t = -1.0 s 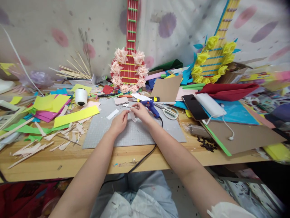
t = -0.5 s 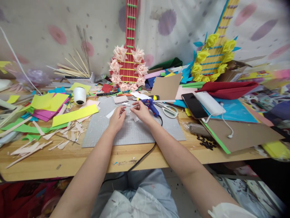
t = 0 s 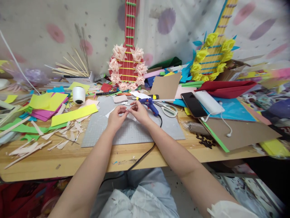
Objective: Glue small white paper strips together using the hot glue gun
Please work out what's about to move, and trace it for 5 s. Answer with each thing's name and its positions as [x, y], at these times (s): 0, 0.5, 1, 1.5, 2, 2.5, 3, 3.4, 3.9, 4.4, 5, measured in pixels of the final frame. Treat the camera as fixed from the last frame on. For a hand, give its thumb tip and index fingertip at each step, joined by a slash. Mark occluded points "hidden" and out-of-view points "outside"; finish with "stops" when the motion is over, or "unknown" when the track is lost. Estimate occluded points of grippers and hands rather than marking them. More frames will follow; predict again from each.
small white paper strip: [132, 116] [132, 117] [132, 117] [132, 117] [134, 118] [131, 114] [129, 110] [124, 107] [125, 107] [129, 106] [131, 105]
left hand: [128, 113]/[126, 108] [127, 113]/[125, 107] [127, 113]/[123, 107] [128, 112]/[123, 108] [130, 115]/[128, 109] [130, 114]/[123, 108] [125, 110]/[117, 108] [122, 108]/[116, 108] [124, 108]/[118, 108] [126, 110]/[119, 108] [128, 109]/[125, 108]
right hand: [128, 110]/[130, 105] [127, 110]/[129, 109] [127, 110]/[128, 109] [128, 110]/[131, 113] [128, 112]/[130, 115] [128, 113]/[131, 116] [131, 104]/[130, 109] [123, 113]/[128, 106] [126, 109]/[132, 104] [129, 107]/[135, 101] [129, 106]/[135, 99]

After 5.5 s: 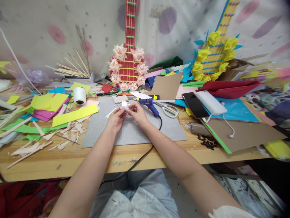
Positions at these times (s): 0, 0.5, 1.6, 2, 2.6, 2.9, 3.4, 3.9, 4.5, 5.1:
right hand: [127, 110]/[129, 108] [127, 109]/[131, 105] [129, 107]/[135, 102] [128, 110]/[133, 104] [127, 110]/[134, 105] [129, 107]/[134, 104] [130, 106]/[136, 102] [128, 107]/[134, 103] [124, 113]/[130, 106] [129, 108]/[134, 104]

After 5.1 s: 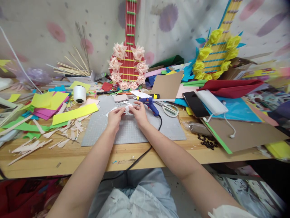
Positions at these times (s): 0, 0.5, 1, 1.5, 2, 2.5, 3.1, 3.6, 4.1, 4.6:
left hand: [127, 107]/[126, 108] [127, 107]/[125, 109] [126, 107]/[121, 111] [128, 107]/[128, 108] [127, 108]/[127, 108] [127, 107]/[125, 110] [126, 107]/[121, 111] [128, 107]/[127, 107] [127, 106]/[127, 108] [130, 108]/[131, 109]
right hand: [129, 107]/[134, 103] [128, 106]/[134, 102] [124, 111]/[131, 103] [128, 108]/[133, 103] [129, 107]/[134, 102] [127, 107]/[132, 102] [124, 111]/[130, 103] [126, 109]/[132, 103] [127, 108]/[132, 103] [131, 107]/[134, 101]

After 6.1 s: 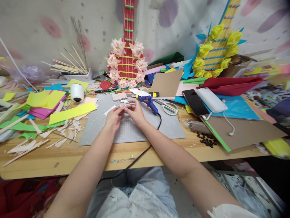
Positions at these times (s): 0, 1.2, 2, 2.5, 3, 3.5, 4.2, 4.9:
blue hot glue gun: [149, 102] [149, 102] [148, 101] [144, 105] stops
right hand: [123, 108]/[129, 102] [125, 107]/[131, 103] [149, 107]/[153, 105] [141, 110]/[143, 113] stops

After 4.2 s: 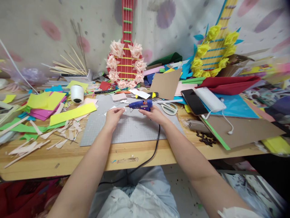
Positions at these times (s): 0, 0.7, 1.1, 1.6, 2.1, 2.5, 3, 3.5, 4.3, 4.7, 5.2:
small white paper strip: [124, 108] [124, 108] [124, 109] [124, 108] [119, 106] [120, 106] [122, 108] stops
blue hot glue gun: [143, 105] [143, 107] [143, 105] [150, 100] [148, 102] stops
left hand: [126, 108]/[125, 110] [125, 107]/[124, 109] [126, 109]/[125, 110] [124, 107]/[124, 108] [120, 104]/[119, 106] [120, 104]/[120, 105] [122, 105]/[123, 107] stops
right hand: [140, 110]/[141, 112] [140, 111]/[142, 113] [140, 111]/[141, 112] [146, 103]/[148, 103] [147, 109]/[155, 110] [122, 113]/[125, 111] [124, 112]/[124, 115] [125, 113]/[125, 115] [124, 112]/[125, 114] [122, 112]/[122, 109] [124, 110]/[122, 109]

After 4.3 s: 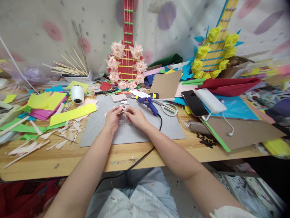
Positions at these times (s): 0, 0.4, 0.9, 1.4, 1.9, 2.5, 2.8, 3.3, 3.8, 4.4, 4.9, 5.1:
right hand: [125, 113]/[125, 115] [122, 112]/[122, 110] [125, 111]/[122, 110] [125, 111]/[122, 110] [133, 103]/[135, 112] [127, 109]/[131, 109] [127, 108]/[134, 108] [126, 110]/[132, 109] [128, 108]/[135, 108] [127, 109]/[134, 108] stops

